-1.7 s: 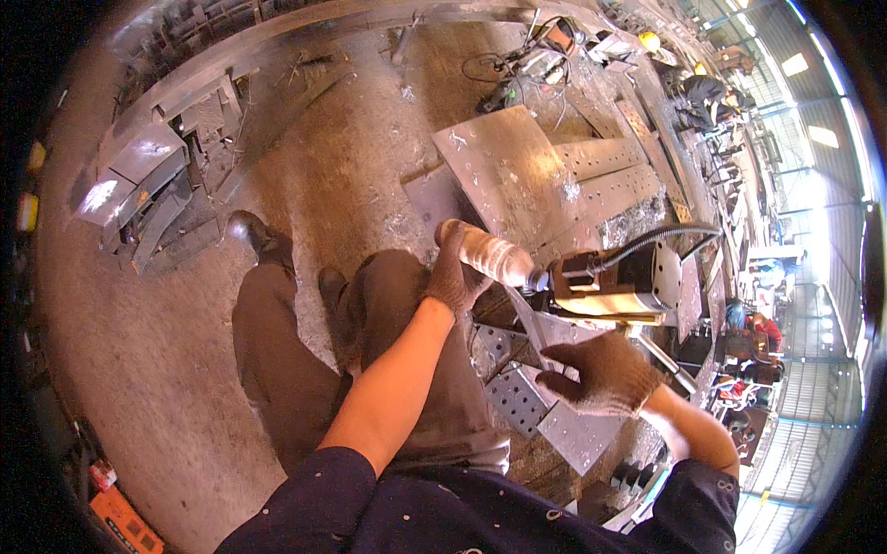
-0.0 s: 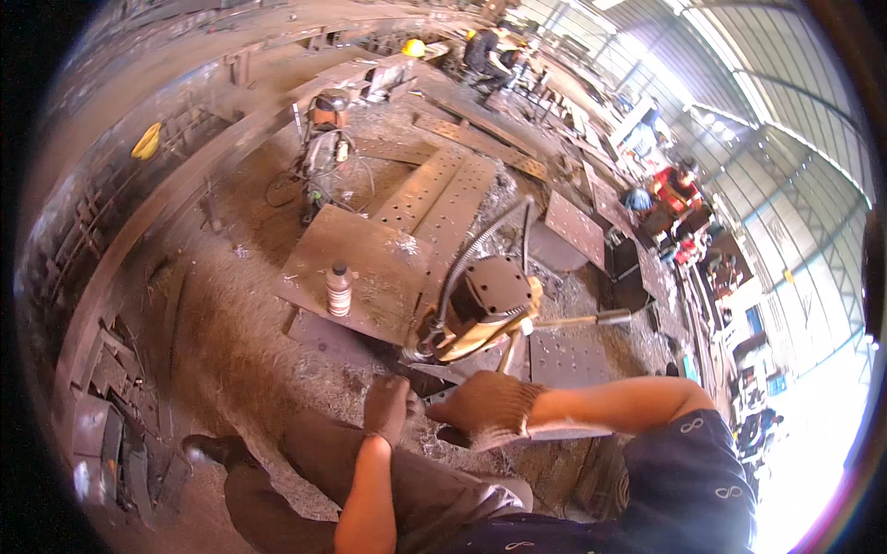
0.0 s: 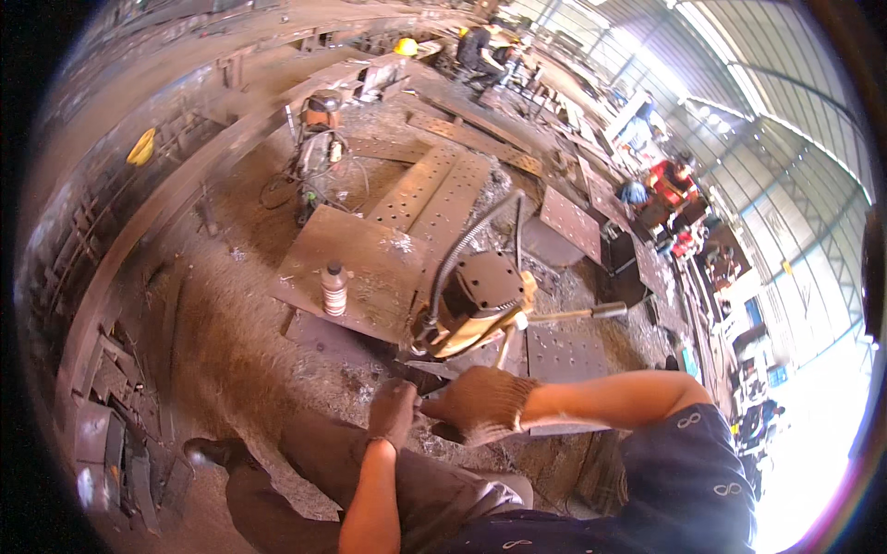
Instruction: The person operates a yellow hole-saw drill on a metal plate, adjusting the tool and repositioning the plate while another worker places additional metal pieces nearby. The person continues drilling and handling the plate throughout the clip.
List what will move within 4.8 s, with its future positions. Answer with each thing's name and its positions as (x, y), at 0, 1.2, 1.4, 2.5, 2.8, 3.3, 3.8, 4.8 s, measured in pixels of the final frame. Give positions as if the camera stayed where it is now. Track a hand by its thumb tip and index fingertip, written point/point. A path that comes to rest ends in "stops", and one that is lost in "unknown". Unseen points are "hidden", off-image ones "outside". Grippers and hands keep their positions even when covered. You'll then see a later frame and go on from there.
yellow magnetic drill: (478, 305) (478, 305) (478, 305) (478, 305) (478, 305) (460, 287) (440, 285) (459, 286)
narrow flat metal strip: hidden hidden hidden hidden hidden (465, 380) (453, 384) (423, 393)
left hand: (413, 387)/(413, 390) (495, 438)/(481, 427) (476, 435)/(466, 420) (489, 439)/(473, 437) (491, 440)/(476, 438) (471, 396)/(463, 368) (473, 379)/(463, 375) (419, 371)/(420, 378)
right hand: (450, 429)/(439, 412) (426, 400)/(422, 387) (431, 395)/(431, 382) (543, 327)/(554, 306) (493, 349)/(506, 322) (488, 357)/(497, 325) (487, 360)/(493, 331) (485, 351)/(483, 341)

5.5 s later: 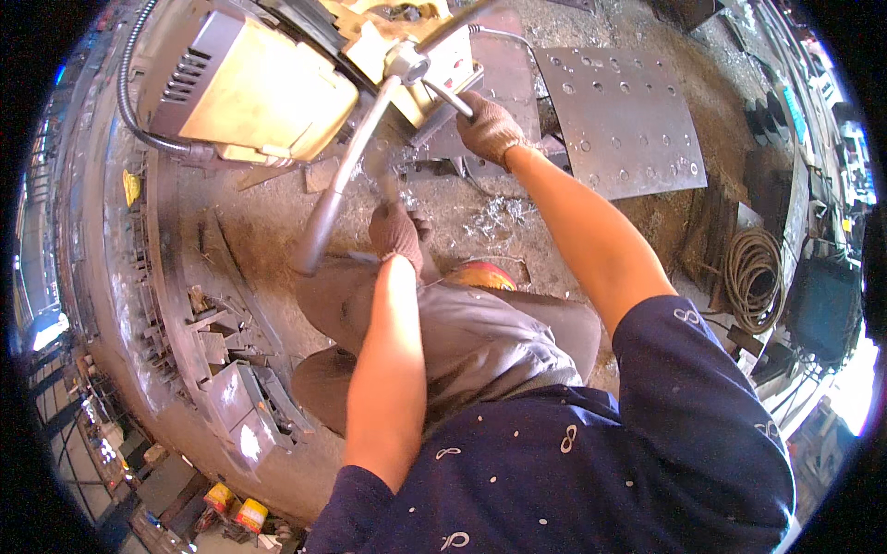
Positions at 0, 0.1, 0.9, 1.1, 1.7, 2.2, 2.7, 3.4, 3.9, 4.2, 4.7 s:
yellow magnetic drill: (284, 86) (282, 88) (300, 81) (301, 87) (343, 51) (365, 58) (388, 45) (390, 55) (386, 62) (386, 59) (383, 67)
narrow flat metal strip: (388, 187) (354, 202) hidden hidden (148, 191) hidden hidden hidden hidden hidden hidden
left hand: (394, 197)/(404, 201) (363, 204)/(374, 203) (409, 205)/(404, 205) (373, 207)/(374, 204) (210, 183)/(197, 178) (326, 126)/(279, 132) (347, 121)/(309, 113) (350, 129)/(309, 122) (361, 133)/(320, 117) (364, 132)/(323, 125) (355, 139)/(321, 120)
right hand: (458, 119)/(452, 102) (459, 118)/(454, 102) (465, 112)/(458, 98) (475, 100)/(463, 87) (531, 67)/(518, 51) outside outside (557, 54)/(558, 35) (584, 4)/outside (568, 7)/outside outside/(531, 2)

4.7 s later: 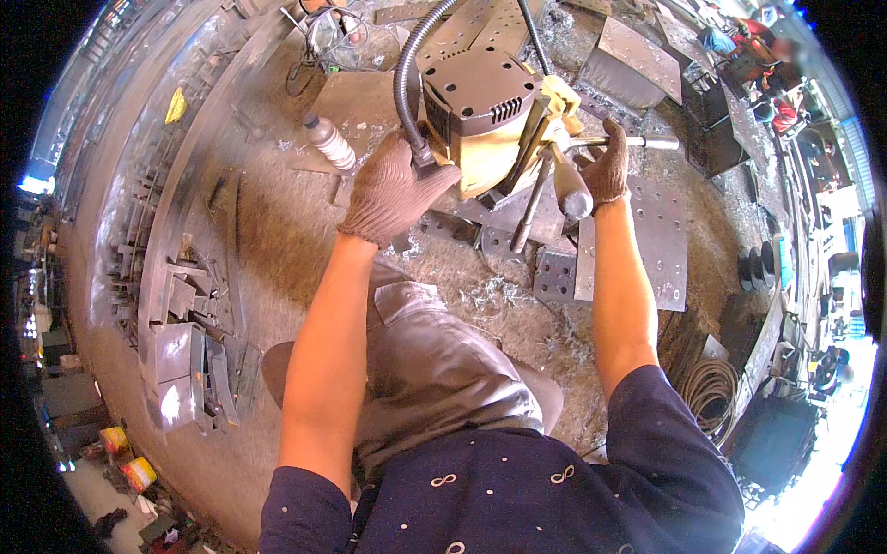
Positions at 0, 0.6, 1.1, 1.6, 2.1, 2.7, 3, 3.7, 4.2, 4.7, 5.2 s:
narrow flat metal strip: hidden hidden hidden hidden (401, 82) (310, 331) hidden hidden hidden hidden hidden
left hand: (452, 173)/(430, 145) (455, 174)/(433, 143) (460, 173)/(434, 144) (455, 175)/(434, 149) (468, 178)/(442, 147) (289, 298)/(301, 299) (329, 318)/(333, 324) (330, 314)/(333, 321) (328, 316)/(334, 321) (334, 314)/(339, 323) (316, 311)/(324, 318)
right hand: (613, 122)/(600, 125) (616, 122)/(595, 124) (617, 123)/(597, 128) (617, 122)/(596, 127) (617, 125)/(600, 135) (467, 264)/(470, 218) (471, 264)/(466, 208) (461, 254)/(463, 174) (658, 233)/(664, 202) (685, 213)/(684, 195) (647, 4)/outside

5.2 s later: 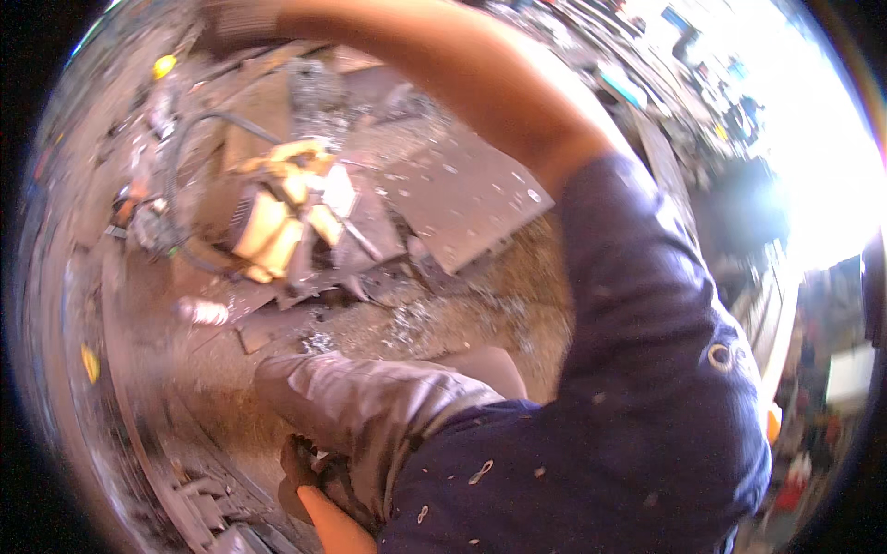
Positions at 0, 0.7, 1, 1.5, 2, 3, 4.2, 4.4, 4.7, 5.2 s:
narrow flat metal strip: hidden hidden hidden hidden hidden hidden (243, 355) (251, 323) (232, 272) (230, 288)
left hand: (289, 435)/(300, 436) (294, 437)/(304, 435) (305, 426)/(306, 428) (302, 432)/(304, 432) (299, 433)/(304, 434) (295, 429)/(303, 429) (263, 385)/(253, 374) (257, 335)/(251, 326) (241, 285)/(237, 282) (295, 325)/(291, 323)
right hand: (291, 42)/(299, 22) (197, 364)/(190, 324) (300, 332)/(303, 302) (297, 328)/(297, 300) (292, 331)/(293, 303) (304, 332)/(301, 306) (318, 323)/(304, 306) (315, 326)/(303, 309) (311, 332)/(299, 313) (308, 331)/(299, 316)

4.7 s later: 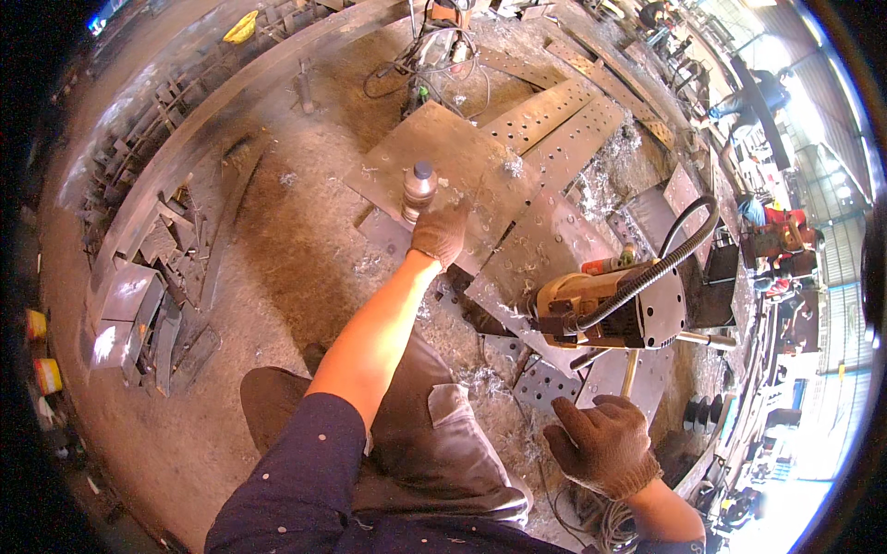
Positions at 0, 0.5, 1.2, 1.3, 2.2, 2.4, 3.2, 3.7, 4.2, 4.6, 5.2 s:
narrow flat metal strip: (468, 208) (457, 222) stops
left hand: (458, 226)/(456, 216) (493, 357)/(485, 343) (468, 349)/(460, 338) (470, 349)/(461, 338) (463, 343)/(459, 333) (462, 341)/(457, 330) (467, 346)/(463, 334) (466, 342)/(461, 329) (468, 345)/(466, 332) stops
right hand: (551, 433)/(560, 410) (552, 431)/(557, 412) (541, 421)/(548, 407) (542, 420)/(549, 406) (531, 414)/(545, 400) stops

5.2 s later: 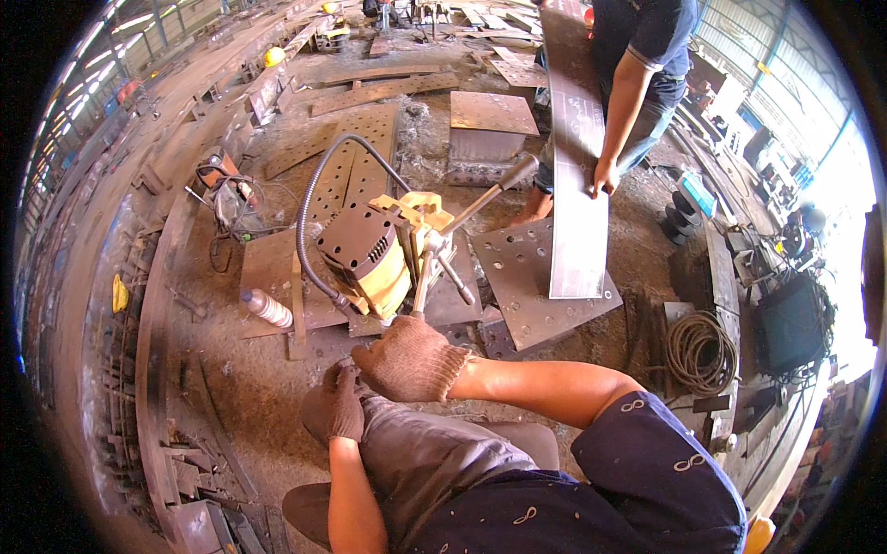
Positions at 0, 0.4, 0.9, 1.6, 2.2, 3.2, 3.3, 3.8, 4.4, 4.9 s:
yellow magnetic drill: (377, 253) (377, 253) (377, 253) (377, 253) (371, 231) (384, 231) (386, 228) (388, 226) (388, 216) (411, 194)
left hand: (349, 368)/(349, 363) (345, 370)/(343, 360) (351, 363)/(351, 362) (310, 377)/(313, 367) (313, 465)/(317, 463) (317, 459)/(324, 455) (311, 463)/(318, 458) (315, 462)/(323, 457) (313, 461)/(318, 457) (288, 387)/(293, 390)
right hand: (377, 374)/(382, 360) (377, 378)/(380, 366) (378, 376)/(379, 364) (497, 155)/(496, 125) (453, 278)/(451, 247) (465, 274)/(463, 259) (472, 260)/(465, 247) (490, 230)/(480, 216) (498, 282)/(501, 273) (436, 311)/(443, 313)

